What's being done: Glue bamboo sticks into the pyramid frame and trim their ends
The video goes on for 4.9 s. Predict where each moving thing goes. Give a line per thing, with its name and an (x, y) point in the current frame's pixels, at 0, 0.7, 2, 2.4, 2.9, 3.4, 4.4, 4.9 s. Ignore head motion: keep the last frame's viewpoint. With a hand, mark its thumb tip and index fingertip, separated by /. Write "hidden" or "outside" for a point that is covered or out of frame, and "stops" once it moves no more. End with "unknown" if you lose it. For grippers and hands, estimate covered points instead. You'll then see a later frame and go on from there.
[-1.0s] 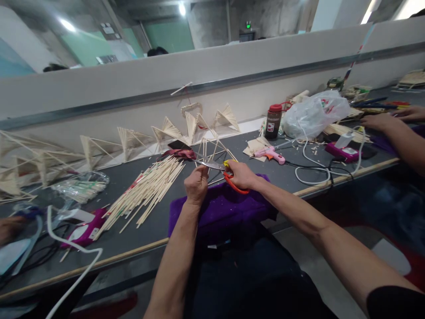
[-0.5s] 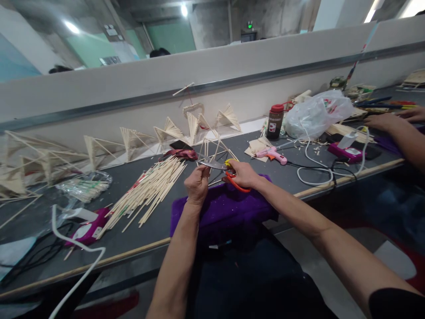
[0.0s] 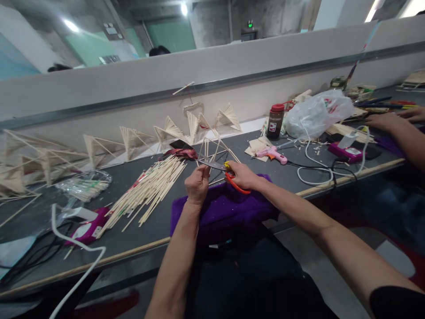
scissors with orange and yellow handles: (225, 170) (226, 167) (232, 189) (232, 189) (232, 189) (232, 189) (233, 186) (242, 177)
single bamboo stick: (203, 167) (199, 164) (195, 186) (196, 184) (197, 183) (197, 184) (188, 179) (181, 168)
left hand: (209, 170)/(209, 168) (201, 167)/(202, 165) (216, 173)/(216, 173) (218, 174)/(218, 175) (218, 173)/(218, 175) (218, 173)/(217, 176) (203, 166)/(204, 166) (188, 165)/(191, 162)
right hand: (226, 178)/(227, 173) (224, 180)/(228, 166) (219, 169)/(219, 172) (221, 172)/(224, 175) (222, 171)/(225, 175) (221, 172)/(225, 175) (244, 194)/(236, 184) (250, 187)/(235, 168)

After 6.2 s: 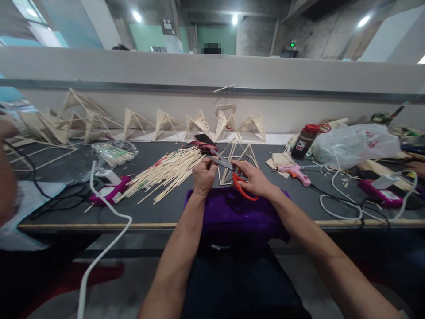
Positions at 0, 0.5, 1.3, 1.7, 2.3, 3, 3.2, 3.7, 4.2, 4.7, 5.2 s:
single bamboo stick: (209, 161) (212, 163) (217, 165) (215, 166) (216, 166) (220, 167) (221, 167) stops
left hand: (216, 161)/(218, 160) (219, 164)/(220, 168) (223, 166)/(225, 166) (220, 165)/(222, 167) (224, 165)/(223, 165) (226, 167)/(228, 167) stops
right hand: (235, 181)/(230, 163) (234, 181)/(231, 163) (236, 180)/(232, 167) (234, 178)/(239, 163) (234, 180)/(240, 168) (234, 182)/(238, 170) (235, 182)/(239, 172) stops

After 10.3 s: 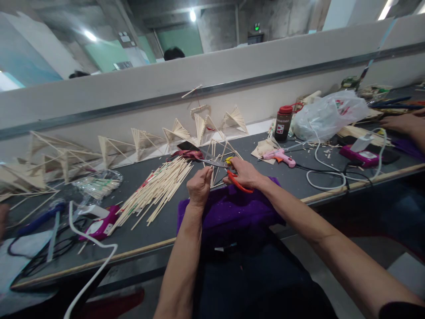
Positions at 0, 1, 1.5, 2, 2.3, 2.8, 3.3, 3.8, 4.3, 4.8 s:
scissors with orange and yellow handles: (226, 167) (227, 169) (227, 168) (228, 168) (227, 169) (238, 156) (231, 172) (234, 189) (271, 175) (274, 176)
single bamboo stick: (205, 168) (206, 170) (206, 168) (207, 169) (207, 169) (205, 167) (192, 163) (183, 164) (193, 161) (200, 161)
left hand: (211, 171)/(212, 167) (212, 170)/(210, 169) (212, 171)/(213, 168) (213, 172)/(214, 170) (213, 172)/(213, 170) (211, 170)/(211, 169) (193, 166)/(197, 165) (186, 164)/(191, 165) (195, 165)/(199, 165) (200, 166)/(203, 164)
right hand: (225, 180)/(228, 168) (228, 176)/(228, 169) (226, 180)/(229, 168) (227, 179)/(229, 168) (229, 176)/(228, 170) (235, 163)/(242, 162) (233, 178)/(238, 172) (239, 192)/(238, 185) (274, 185)/(275, 175) (277, 183)/(286, 180)

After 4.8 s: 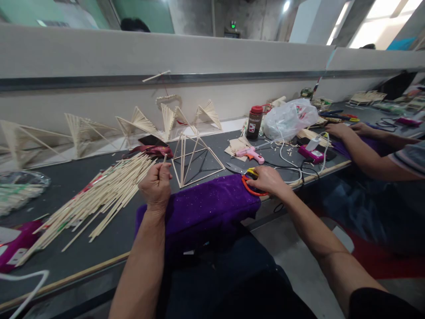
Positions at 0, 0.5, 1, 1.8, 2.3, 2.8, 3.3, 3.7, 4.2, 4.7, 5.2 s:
single bamboo stick: (164, 160) (167, 162) (180, 163) (181, 132) (181, 154) (182, 159) (182, 159) (183, 159) stops
left hand: (165, 166)/(169, 164) (168, 166)/(171, 165) (183, 167)/(185, 166) (164, 155)/(173, 156) (181, 176)/(185, 172) (183, 182)/(187, 175) (185, 183)/(189, 176) (186, 183)/(189, 176) (186, 183)/(188, 178) (186, 183)/(186, 179) (186, 184)/(185, 180)
right hand: (248, 181)/(255, 178) (242, 177)/(247, 169) (220, 167)/(216, 158) (187, 103)/(188, 105) (177, 127)/(178, 126) (180, 135)/(181, 133) (179, 138)/(182, 137) (180, 139)/(183, 138) (180, 140)/(184, 139) (181, 138)/(185, 135) (186, 137)/(188, 134)

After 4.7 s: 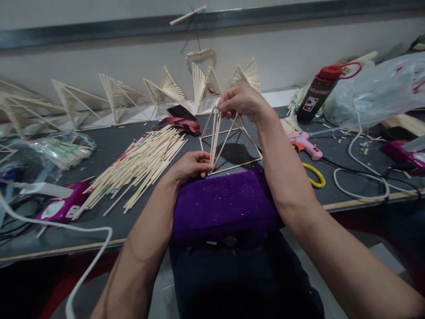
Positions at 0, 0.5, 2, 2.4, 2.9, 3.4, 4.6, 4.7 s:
single bamboo stick: (216, 139) (217, 138) (209, 138) stops
left hand: (215, 169)/(215, 163) (215, 170)/(214, 165) (206, 166)/(204, 162) (204, 166)/(204, 162) (201, 165)/(200, 161) stops
right hand: (215, 109)/(221, 106) (222, 110)/(224, 105) (217, 112)/(218, 113) (215, 111)/(217, 112) (213, 111)/(214, 113) unknown

